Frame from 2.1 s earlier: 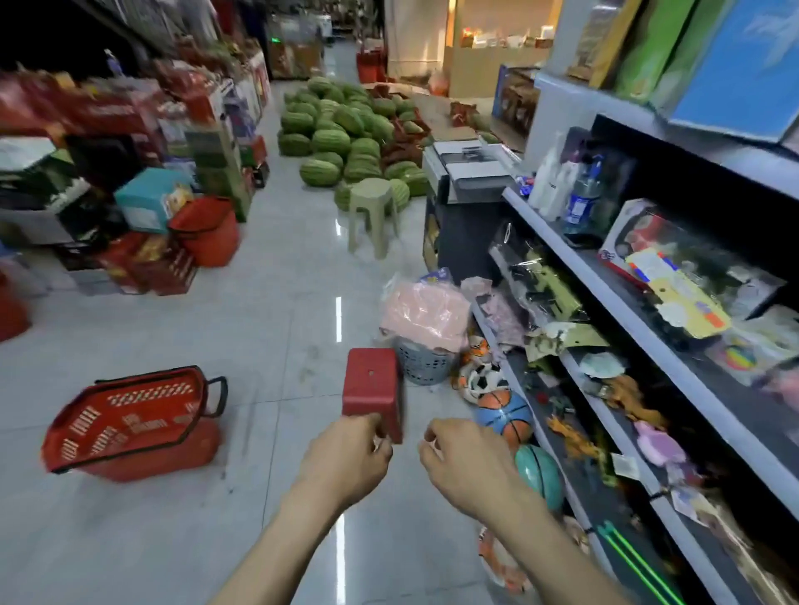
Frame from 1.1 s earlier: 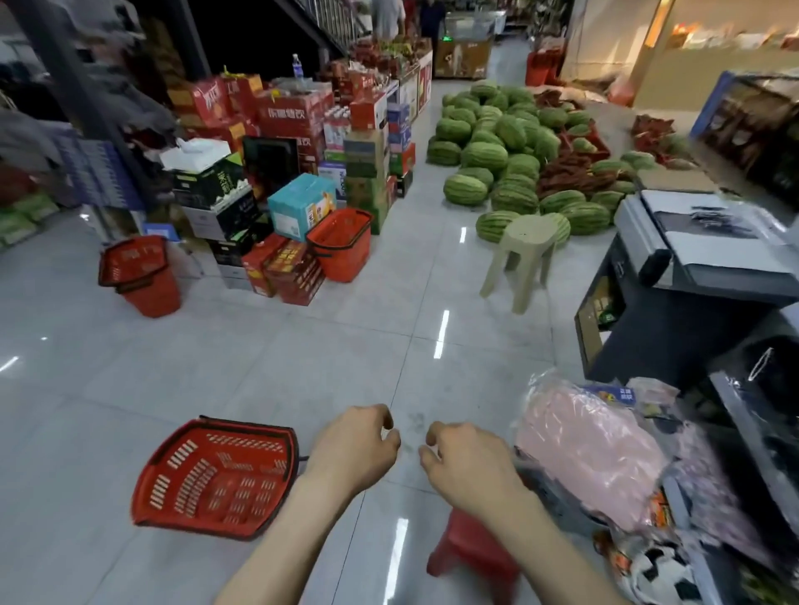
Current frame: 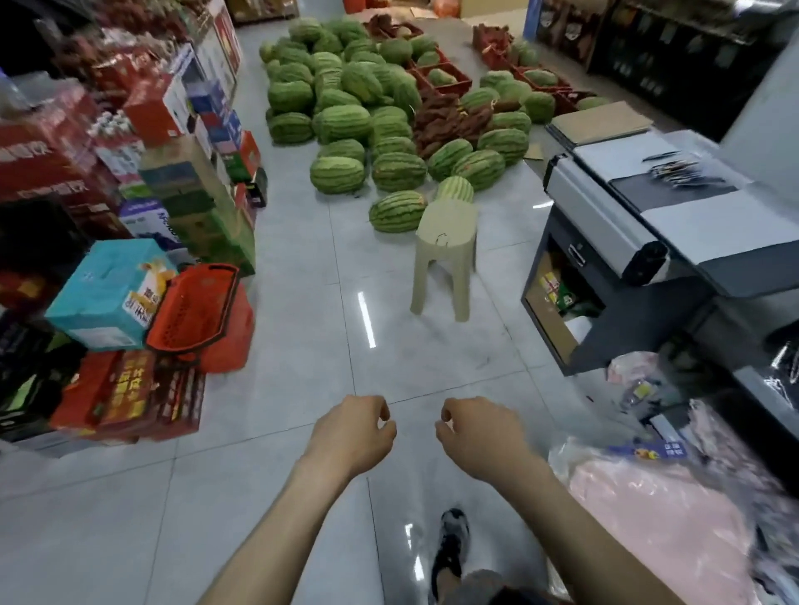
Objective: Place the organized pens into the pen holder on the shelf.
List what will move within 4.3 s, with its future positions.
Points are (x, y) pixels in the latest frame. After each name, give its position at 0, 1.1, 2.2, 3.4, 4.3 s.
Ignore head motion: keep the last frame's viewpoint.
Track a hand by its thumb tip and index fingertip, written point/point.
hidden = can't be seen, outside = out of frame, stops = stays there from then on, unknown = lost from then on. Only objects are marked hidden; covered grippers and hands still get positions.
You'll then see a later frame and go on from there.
left hand: (392, 417)/(389, 416) (510, 174)/(507, 180) (649, 121)/(646, 128) (675, 166)/(662, 154) (660, 166)/(657, 155)
right hand: (439, 414)/(449, 418) (536, 182)/(540, 192) (677, 133)/(678, 143) (678, 162)/(730, 176) (674, 177)/(703, 182)

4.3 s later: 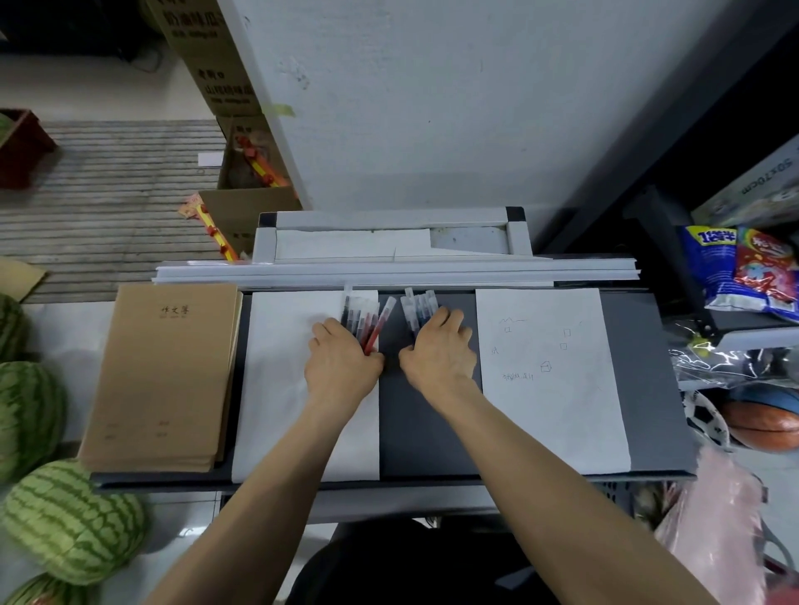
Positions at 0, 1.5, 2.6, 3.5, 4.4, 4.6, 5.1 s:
bunch of black and red pens: (363, 324) (343, 328) (344, 348) (340, 344) (341, 348) (341, 338) (403, 360)
bunch of blue pens: (421, 317) (453, 320) (416, 332) (410, 337) (411, 339) (416, 327) (486, 387)
left hand: (374, 355)/(339, 336) (338, 350)/(335, 337) (348, 334)/(338, 353) (347, 335)/(339, 346) (360, 329)/(351, 360) (360, 329)/(356, 357) (429, 375)/(414, 384)
right hand: (412, 354)/(443, 322) (436, 323)/(446, 342) (387, 322)/(410, 345) (374, 324)/(400, 355) (379, 329)/(405, 356) (387, 328)/(411, 356) (458, 379)/(472, 410)

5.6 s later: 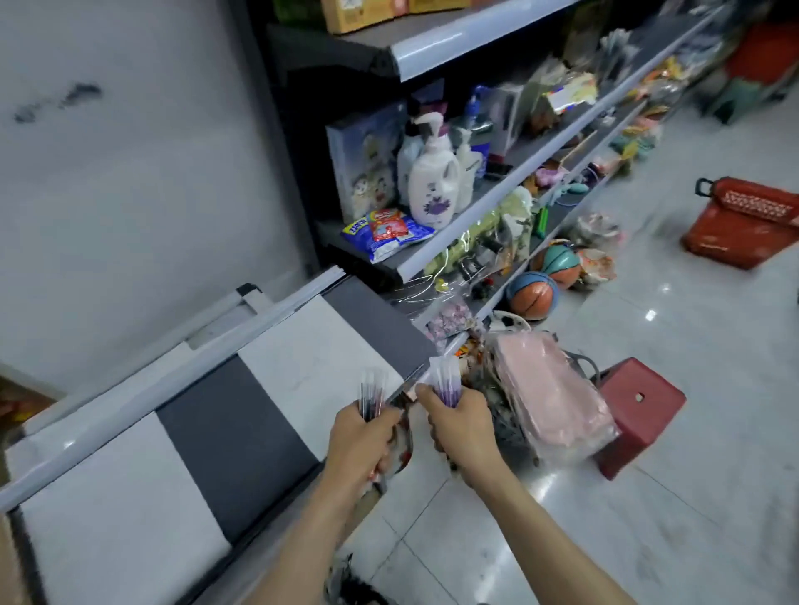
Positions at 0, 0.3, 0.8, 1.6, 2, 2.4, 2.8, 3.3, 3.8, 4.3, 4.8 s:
bunch of black and red pens: (371, 402) (546, 407) (752, 398) outside outside outside outside outside (787, 77) (727, 65) (696, 54)
bunch of blue pens: (447, 390) (629, 438) outside outside outside outside outside outside outside (741, 61) (693, 49)
left hand: (402, 414)/(385, 425) (577, 430)/(555, 436) (773, 428)/(765, 425) outside outside outside outside outside (797, 83)/(794, 85) (732, 70)/(733, 71) (693, 57)/(703, 59)
right hand: (420, 385)/(434, 415) (596, 423)/(606, 452) outside outside outside outside outside outside outside (738, 67)/(747, 68) (692, 55)/(701, 55)

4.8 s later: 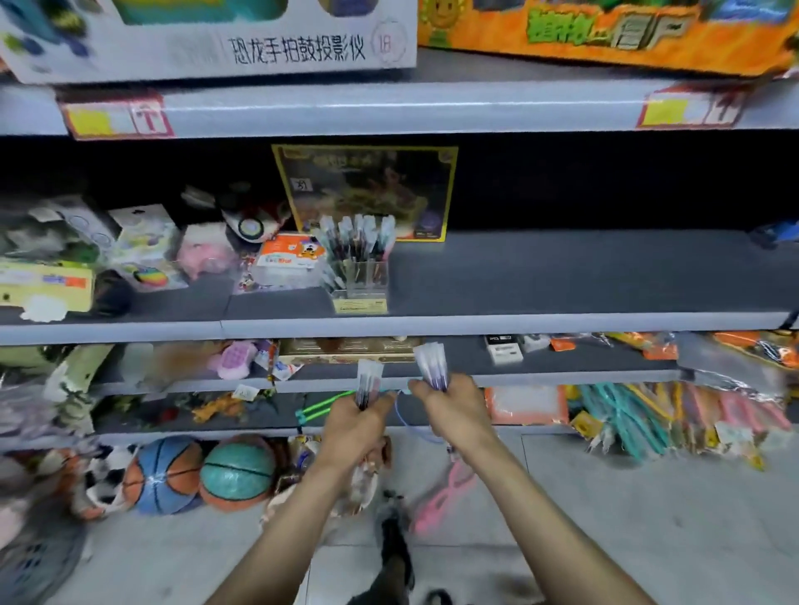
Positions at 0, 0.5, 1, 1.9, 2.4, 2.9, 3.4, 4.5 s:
bunch of black and red pens: (367, 389) (349, 325) (315, 307) (345, 263) (349, 272) stops
bunch of blue pens: (434, 372) (413, 302) (411, 273) (412, 261) (414, 255) (414, 251) (401, 235) (372, 272)
left hand: (394, 390)/(376, 416) (370, 325)/(358, 336) (340, 293)/(338, 304) (343, 244)/(353, 267) (355, 253)/(338, 250) (348, 245)/(333, 242) (302, 273)/(303, 267) (330, 296)/(322, 287)
right hand: (414, 381)/(427, 401) (394, 313)/(402, 324) (392, 282)/(396, 280) (391, 258)/(402, 268) (392, 250)/(397, 262) (393, 240)/(399, 255) (383, 224)/(378, 242) (377, 272)/(388, 255)

